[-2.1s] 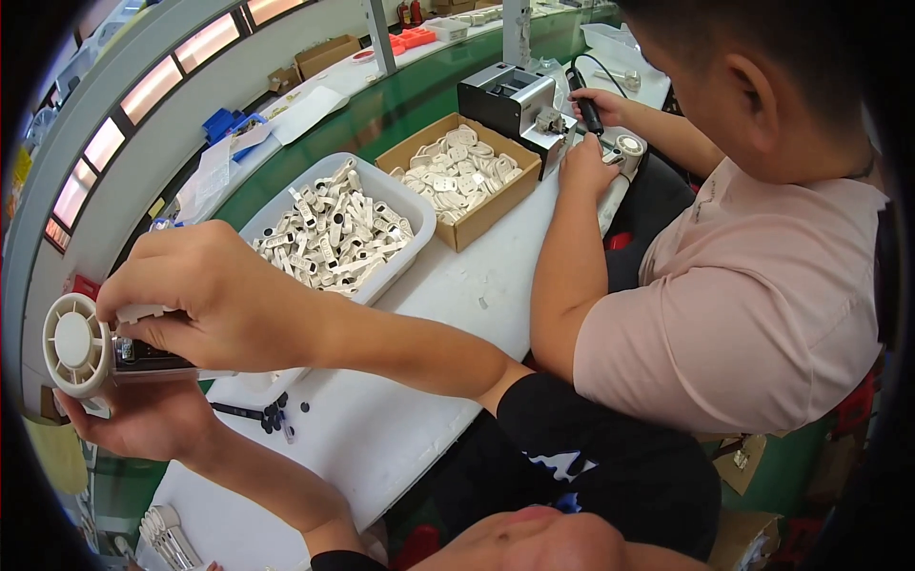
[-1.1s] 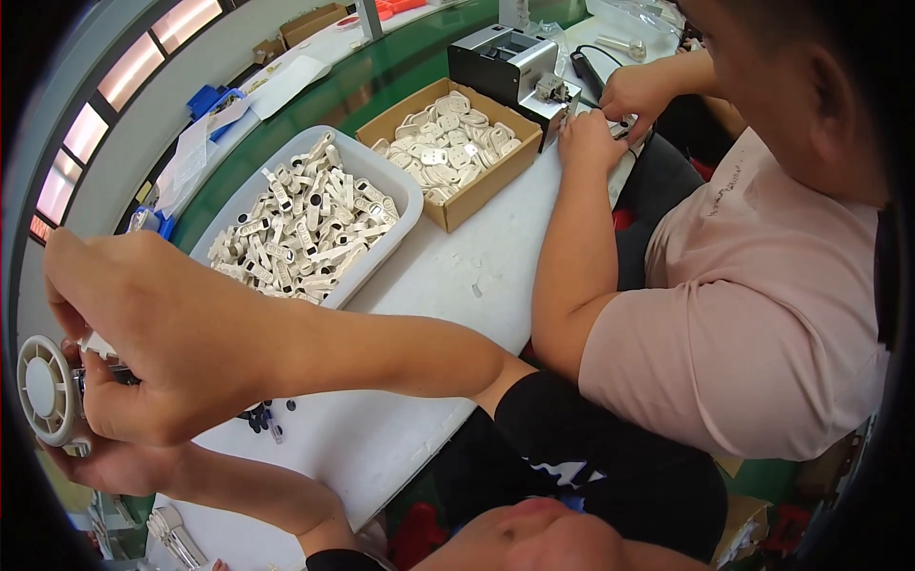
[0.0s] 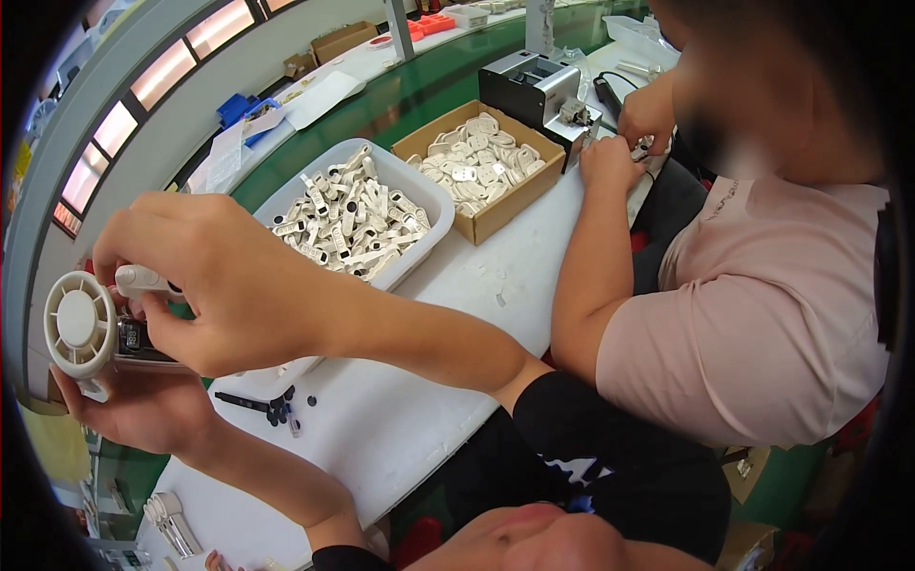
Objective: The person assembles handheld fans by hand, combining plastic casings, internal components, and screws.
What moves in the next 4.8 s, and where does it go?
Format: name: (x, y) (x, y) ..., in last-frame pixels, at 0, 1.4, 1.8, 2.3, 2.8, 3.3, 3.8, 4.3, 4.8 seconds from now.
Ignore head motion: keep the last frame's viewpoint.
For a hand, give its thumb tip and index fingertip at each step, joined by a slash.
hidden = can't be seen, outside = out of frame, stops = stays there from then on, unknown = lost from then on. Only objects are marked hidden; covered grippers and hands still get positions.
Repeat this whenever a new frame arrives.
white handheld fan: (112, 340) (112, 340) (110, 348) (108, 349) (98, 365) (102, 333) (125, 326) (114, 340) (131, 319)
white cover plate with black lens: (143, 283) (151, 313) (150, 322) (127, 346) (121, 358) (135, 312) (152, 293) (152, 299) (143, 309)
left hand: (62, 364)/(76, 293) (69, 386)/(75, 293) (63, 386)/(74, 290) (67, 389)/(67, 298) (68, 409)/(65, 308) (64, 373)/(60, 317) (64, 360)/(81, 295) (57, 374)/(75, 307) (71, 323)/(90, 304)
right hand: (155, 301)/(119, 279) (166, 326)/(155, 296) (164, 338)/(154, 310) (153, 353)/(144, 327) (154, 378)/(137, 345) (186, 373)/(128, 305) (205, 345)/(154, 289) (196, 351)/(146, 294) (202, 389)/(159, 289)

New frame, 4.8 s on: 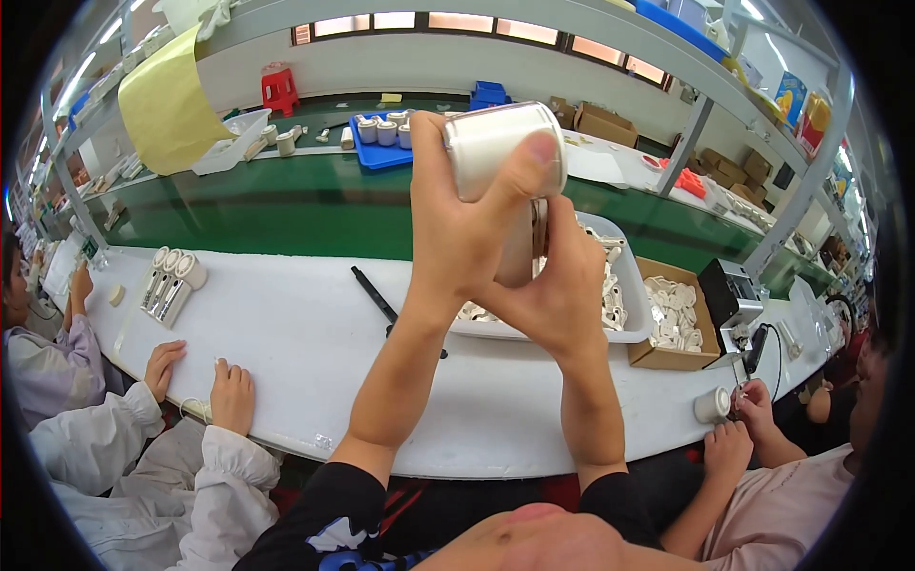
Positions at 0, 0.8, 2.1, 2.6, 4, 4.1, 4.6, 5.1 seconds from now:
white handheld fan: (510, 183) (497, 155) (483, 177) (477, 213) (501, 192) (499, 191) (509, 198) (506, 206)
white cover plate with black lens: (508, 186) (534, 192) (516, 233) (531, 292) (535, 253) (532, 251) (535, 261) (530, 263)
left hand: (542, 136)/(487, 128) (463, 159)/(407, 48) (522, 227)/(404, 65) (497, 297)/(396, 58) (502, 226)/(427, 48) (481, 220)/(428, 53) (489, 234)/(428, 48) (485, 246)/(440, 61)
right hand: (460, 273)/(519, 188) (525, 243)/(552, 165) (528, 269)/(555, 180) (528, 313)/(565, 198) (532, 272)/(534, 179) (535, 267)/(525, 184) (526, 275)/(516, 186) (521, 279)/(528, 183)

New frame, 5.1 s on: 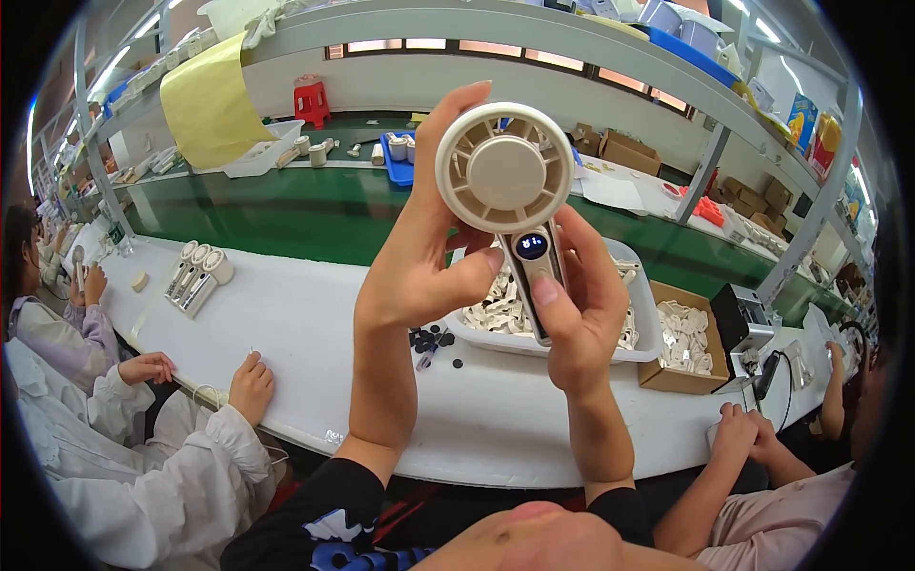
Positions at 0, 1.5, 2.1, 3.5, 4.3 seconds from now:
white handheld fan: (520, 217) (322, 326) (143, 314) stops
white cover plate with black lens: (539, 267) (339, 337) (370, 350) stops
white handheld fan: hidden (629, 412) (629, 412) (271, 342) (274, 338)
left hand: (500, 250)/(469, 89) (553, 566)/(597, 561) (537, 568)/(588, 569) outside outside
right hand: (531, 284)/(542, 200) (340, 359)/(347, 337) (398, 374)/(417, 347) (319, 354)/(333, 320) (522, 282)/(539, 280)

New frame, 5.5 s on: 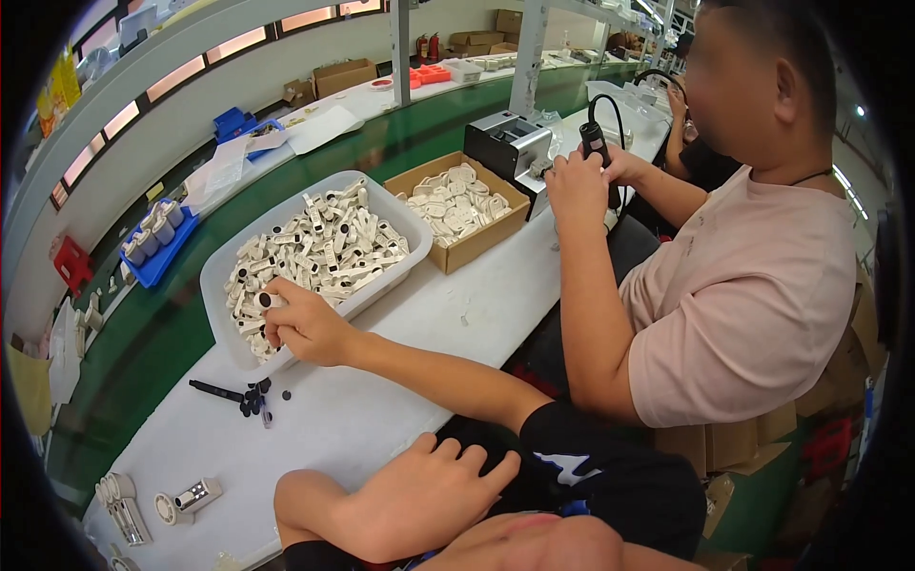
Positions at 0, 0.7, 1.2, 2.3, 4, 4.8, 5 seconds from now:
white cover plate with black lens: (273, 301) (289, 282) (311, 280) hidden hidden (302, 278) (303, 279)
left hand: (494, 499)/(507, 460) (494, 506)/(509, 468) (499, 482)/(499, 464) (511, 474)/(513, 453) (320, 336)/(316, 341) (315, 340)/(303, 343) (297, 337)/(291, 339)
right hand: (285, 329)/(274, 338) (310, 321)/(305, 317) (322, 301)/(336, 301) (313, 283)/(336, 286) (322, 308)/(344, 304) (321, 319)/(333, 311) (319, 317)/(316, 305)

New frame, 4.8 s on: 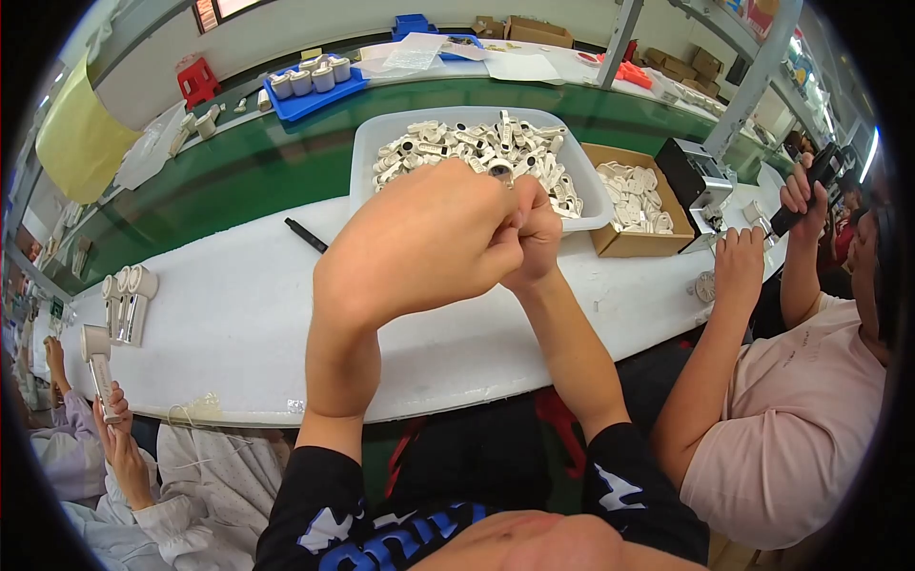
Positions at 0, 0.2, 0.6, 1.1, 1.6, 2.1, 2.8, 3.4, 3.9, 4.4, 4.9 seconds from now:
white cover plate with black lens: (502, 177) (501, 178) (501, 181) (477, 186) (466, 256) (416, 462) (446, 449) (551, 326) (565, 335) (468, 330) (471, 330)
white handheld fan: (706, 287) (706, 287) (706, 287) (706, 287) (706, 287) (706, 287) (544, 306) (439, 326) (450, 316) (439, 321) (442, 316)
left hand: (497, 239)/(477, 236) (484, 225)/(469, 225) (471, 205)/(465, 212) (513, 303)/(512, 281) (490, 430)/(534, 393) (550, 307)/(594, 275) (510, 310)/(521, 261) (417, 335)/(385, 280) (417, 347)/(399, 286) (417, 347)/(394, 297) (416, 351)/(396, 296)
right hand: (496, 225)/(517, 224) (490, 223)/(502, 210) (485, 224)/(495, 207) (478, 222)/(503, 226) (479, 291)/(480, 301) (443, 479)/(449, 477) (461, 466)/(461, 472) (540, 335)/(552, 308) (561, 342)/(565, 329) (472, 341)/(468, 320) (474, 345)/(470, 326)

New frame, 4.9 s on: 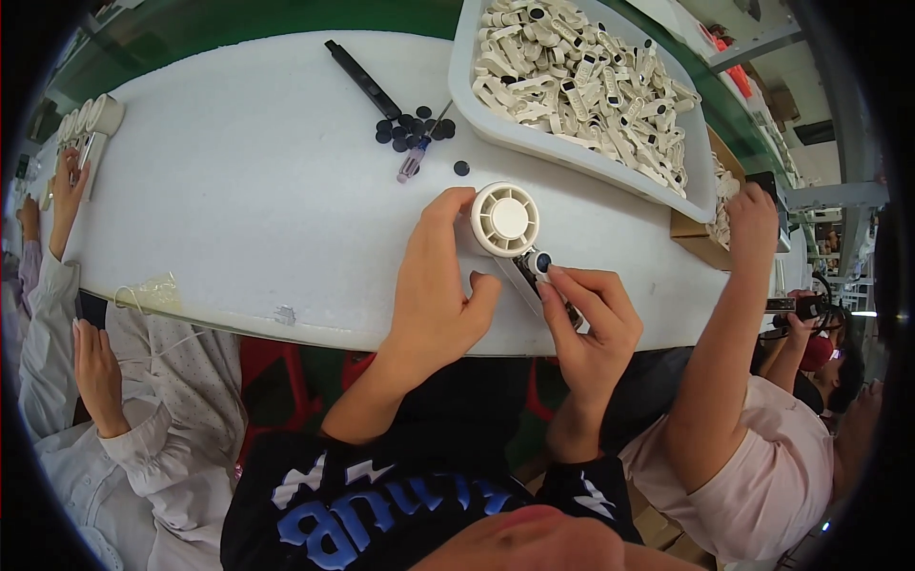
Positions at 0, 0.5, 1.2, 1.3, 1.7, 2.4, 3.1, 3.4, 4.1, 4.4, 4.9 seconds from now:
white cover plate with black lens: (548, 273) (544, 267) (542, 268) (539, 266) (539, 266) (535, 254) (537, 251) (541, 251) (493, 314) (494, 306) (489, 300)
white handheld fan: (519, 243) (519, 242) (519, 245) (516, 244) (515, 244) (517, 234) (524, 231) (526, 231) (486, 289) stops
left hand: (468, 272)/(469, 194) (473, 273)/(471, 190) (492, 272)/(475, 190) (505, 264)/(470, 185) (533, 258)/(485, 182) (541, 243)/(483, 163) (538, 241)/(495, 160) (540, 244)/(495, 163) (476, 305)/(464, 227) (473, 301)/(461, 224) (461, 288)/(442, 218)
right hand: (542, 290)/(552, 270) (544, 285)/(547, 265) (547, 286)/(555, 271) (545, 286)/(553, 272) (538, 285)/(547, 273) (522, 289)/(550, 256) (525, 289)/(555, 266) (522, 283)/(547, 261) (508, 319)/(542, 294) (503, 321)/(537, 292) (495, 312)/(533, 282)

